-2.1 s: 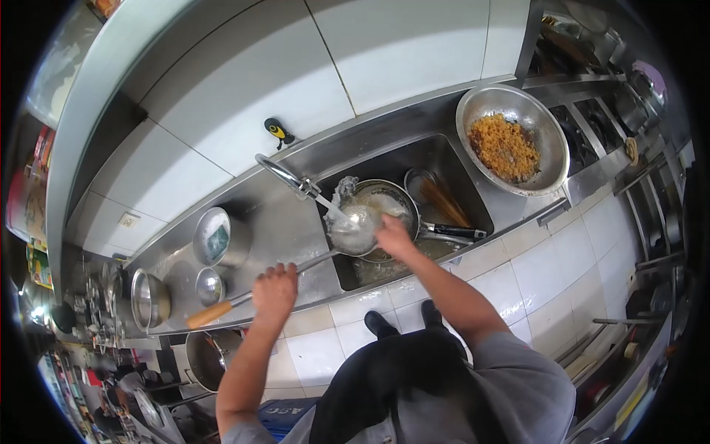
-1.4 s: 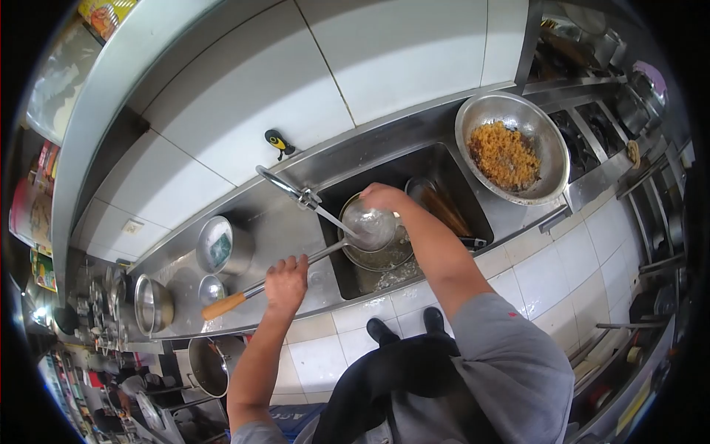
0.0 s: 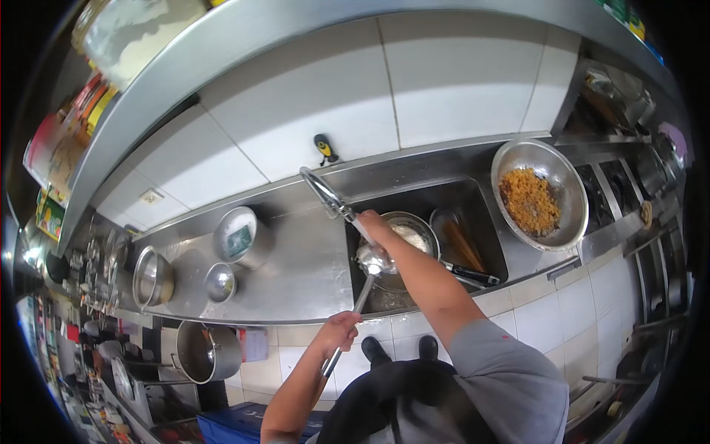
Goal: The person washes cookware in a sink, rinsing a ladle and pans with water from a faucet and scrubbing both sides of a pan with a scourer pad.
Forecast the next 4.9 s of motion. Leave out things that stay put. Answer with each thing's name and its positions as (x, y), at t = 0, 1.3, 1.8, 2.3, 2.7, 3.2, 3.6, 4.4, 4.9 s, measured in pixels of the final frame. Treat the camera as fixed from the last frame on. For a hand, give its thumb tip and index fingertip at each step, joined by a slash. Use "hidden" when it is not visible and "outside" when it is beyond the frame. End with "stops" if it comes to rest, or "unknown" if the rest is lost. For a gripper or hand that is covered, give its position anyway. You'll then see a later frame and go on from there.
long steel ladle with wooden handle: (363, 295) (486, 305) hidden hidden hidden hidden hidden hidden hidden
frying pan with black handle: (408, 240) (408, 240) (408, 240) (408, 240) (408, 240) (397, 252) (386, 256) (368, 258) (365, 263)
silver frying pan with steel handle: hidden hidden hidden hidden hidden (429, 282) (429, 282) (384, 228) (418, 241)
left hand: (358, 315)/(362, 323) (495, 323)/(478, 337) (530, 414)/(529, 409) (483, 392)/(487, 392) (481, 393)/(468, 392) (410, 365)/(407, 366) (408, 342)/(412, 342) (404, 299)/(396, 310) (407, 304)/(402, 310)
right hand: (352, 221)/(356, 220) (421, 383)/(425, 375) outside unknown

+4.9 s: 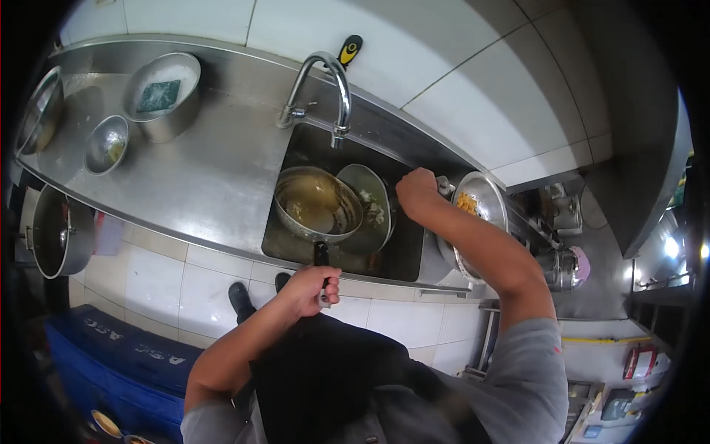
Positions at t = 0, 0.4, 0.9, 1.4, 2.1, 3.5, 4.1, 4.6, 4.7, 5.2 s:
frying pan with black handle: (317, 204) (314, 214) (288, 212) stops
silver frying pan with steel handle: (368, 206) (404, 208) (376, 202) (330, 204) (325, 172) (324, 191) stops
small round mesh strainer: hidden (378, 217) (338, 191) (339, 200) (369, 200) stops
bamboo wok brush: (375, 218) (375, 218) (375, 218) (375, 218) (375, 218) (335, 218) (326, 194) (335, 204) (336, 201) (343, 197)
left hand: (338, 271)/(330, 275) (365, 276)/(352, 295) (373, 255)/(369, 271) (340, 261)/(336, 266) (311, 264)/(304, 262) (324, 255)/(323, 269) (330, 260)/(324, 274) (328, 259)/(326, 275) (328, 259)/(327, 275) (326, 261)/(323, 281)
right hand: (413, 202)/(411, 196) (473, 204)/(470, 196) (459, 218)/(465, 214) (377, 247)/(377, 250) (384, 226)/(384, 226) (363, 226)/(353, 203) (355, 213)/(341, 200) (368, 216)/(353, 202) (365, 212)/(350, 195) (375, 212)/(358, 200)

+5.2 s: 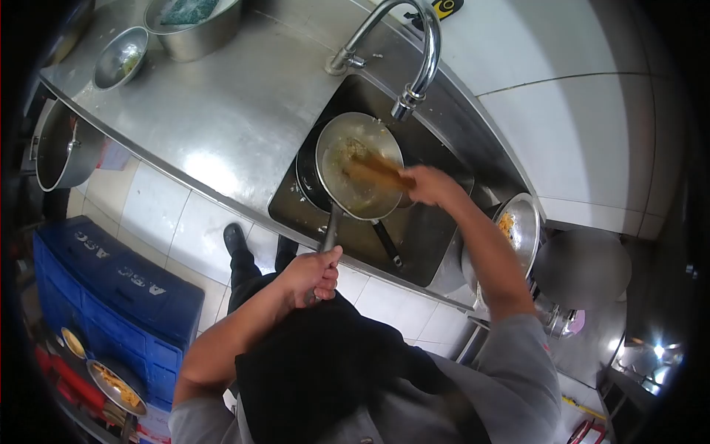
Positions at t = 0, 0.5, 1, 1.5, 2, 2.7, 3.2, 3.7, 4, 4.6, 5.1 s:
silver frying pan with steel handle: (359, 166) (352, 165) (346, 162) (351, 165) (357, 163) (374, 171) (363, 164) (363, 167) (364, 163) (368, 171) (340, 167)
bamboo wok brush: (379, 172) (354, 146) (370, 144) (393, 194) (391, 215) (372, 192) (351, 155) (382, 178) (334, 172) (425, 188) (383, 259)
left hand: (340, 247)/(330, 268) (331, 243)/(324, 264) (340, 249)/(327, 267) (341, 250)/(326, 268) (341, 252)/(328, 266) (331, 250)/(319, 267) (339, 253)/(323, 269) (340, 255)/(326, 270) (341, 256)/(326, 270) (320, 265)/(300, 279) (289, 261)/(266, 268)
right hand: (411, 202)/(396, 182) (387, 189)/(372, 165) (400, 179)/(389, 154) (421, 205)/(405, 183) (423, 220)/(407, 198) (419, 209)/(395, 188) (351, 196)/(359, 169) (371, 188)/(372, 186) (347, 209)/(349, 196) (418, 221)/(430, 202) (356, 64)/(368, 55)

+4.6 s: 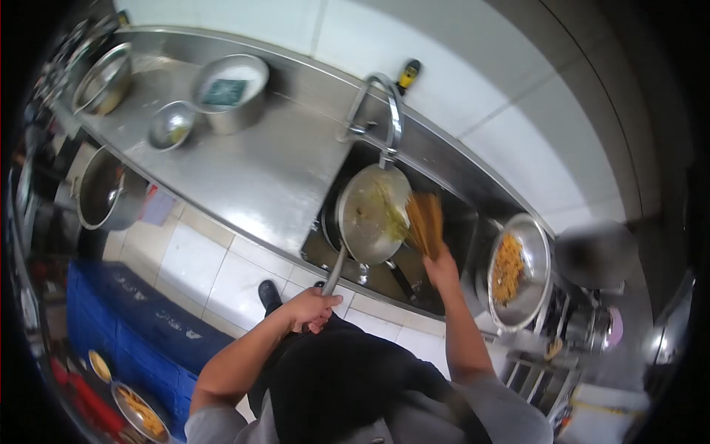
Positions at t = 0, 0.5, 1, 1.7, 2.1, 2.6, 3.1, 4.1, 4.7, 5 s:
silver frying pan with steel handle: (374, 214) (351, 213) (355, 205) (359, 203) (363, 205) (354, 206) (378, 229) (245, 180) (244, 157) (261, 158)
bamboo wok brush: (427, 225) (408, 235) stops
steel wool scourer: hidden hidden hidden hidden hidden hidden hidden hidden (238, 63) (267, 109)
left hand: (342, 292)/(326, 304) (317, 289)/(298, 295) (300, 273)/(282, 280) (309, 270)/(285, 274) (309, 274)/(292, 278) (311, 284)/(297, 289) (292, 291)/(291, 284) (172, 241)/(169, 237) (177, 195)/(172, 184) (217, 162)/(216, 150)
right hand: (426, 254)/(435, 238) (356, 132)/(365, 123) (341, 218)/(344, 205) (382, 207)/(385, 200) (349, 207)/(352, 205) (372, 153)/(371, 164) (367, 120)/(370, 127) (249, 78)/(255, 76) (230, 69)/(243, 52) (263, 113)/(275, 86)

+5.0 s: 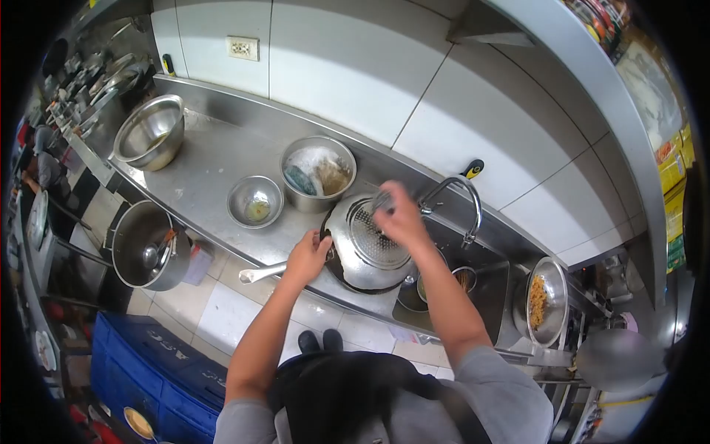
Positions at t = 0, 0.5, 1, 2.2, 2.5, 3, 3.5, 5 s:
silver frying pan with steel handle: (369, 242) (381, 244) (384, 257) (410, 266) (400, 262) (387, 251) (378, 247) (391, 250)
steel wool scourer: (383, 204) (403, 190) (421, 204) (400, 233) (400, 227) (381, 205) (346, 254) (359, 270)
left hand: (328, 244)/(320, 232) (350, 213)/(355, 218) (359, 206)/(364, 217) (365, 261)/(360, 244) (355, 252)/(345, 238) (344, 241)/(334, 228) (341, 241)/(333, 229) (348, 243)/(336, 229)
right hand: (380, 208)/(387, 184) (383, 207)/(392, 192) (412, 207)/(420, 203) (406, 235)/(413, 225) (395, 236)/(396, 225) (371, 218)/(372, 206) (348, 268)/(343, 256) (359, 279)/(357, 268)

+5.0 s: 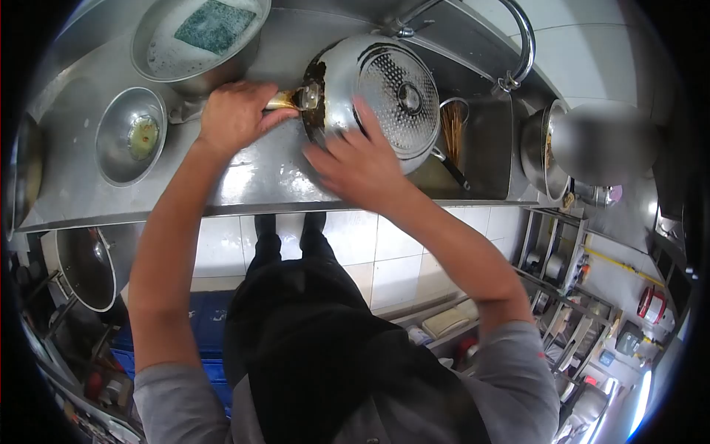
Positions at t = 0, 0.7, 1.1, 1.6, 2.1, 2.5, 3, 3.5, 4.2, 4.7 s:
silver frying pan with steel handle: (373, 105) (368, 117) (370, 114) (378, 112) (371, 103) (372, 111) (366, 110) (351, 103) (362, 108) (375, 108)
steel wool scourer: (330, 158) (338, 55) (335, 83) (402, 178) (344, 147) (396, 158) (415, 174) (457, 148) (410, 155) (367, 164)
right hand: (334, 172)/(324, 157) (323, 89)/(324, 57) (333, 106)/(333, 80) (379, 185)/(369, 184) (359, 175)/(356, 168) (373, 171)/(385, 145) (392, 175)/(416, 159) (451, 144)/(450, 139) (412, 151)/(431, 134) (356, 161)/(363, 127)

